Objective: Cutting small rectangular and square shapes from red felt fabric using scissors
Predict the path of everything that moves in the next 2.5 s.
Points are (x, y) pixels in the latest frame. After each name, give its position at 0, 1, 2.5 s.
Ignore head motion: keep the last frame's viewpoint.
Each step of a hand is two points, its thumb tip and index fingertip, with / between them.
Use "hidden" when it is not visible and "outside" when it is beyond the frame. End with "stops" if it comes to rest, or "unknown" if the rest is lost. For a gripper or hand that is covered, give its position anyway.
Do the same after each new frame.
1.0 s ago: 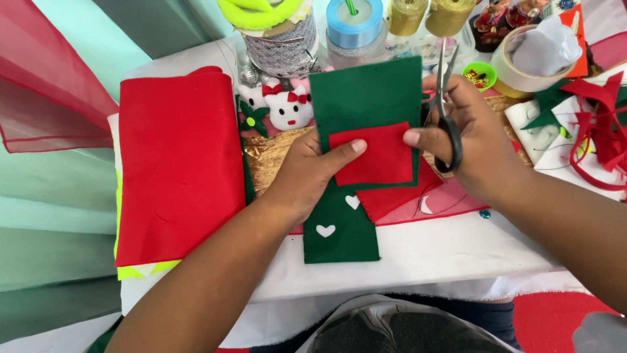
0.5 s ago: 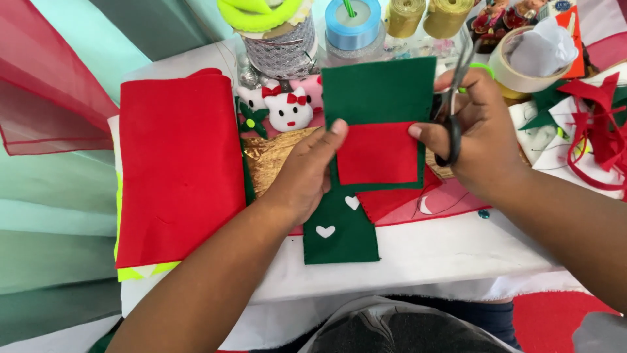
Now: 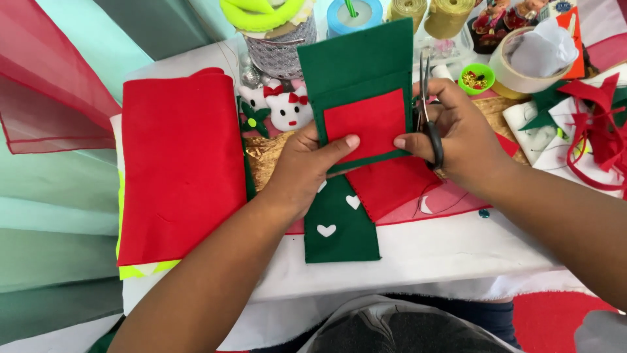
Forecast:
green felt piece with red felt rectangle: (360, 98) (294, 86) (322, 99)
black-handled scissors: (424, 110) (407, 155) (425, 127)
left hand: (356, 141)/(357, 118) (296, 101)/(297, 92) (320, 115)/(321, 97)
right hand: (397, 142)/(412, 101) (410, 186)/(386, 129) (413, 144)/(414, 102)

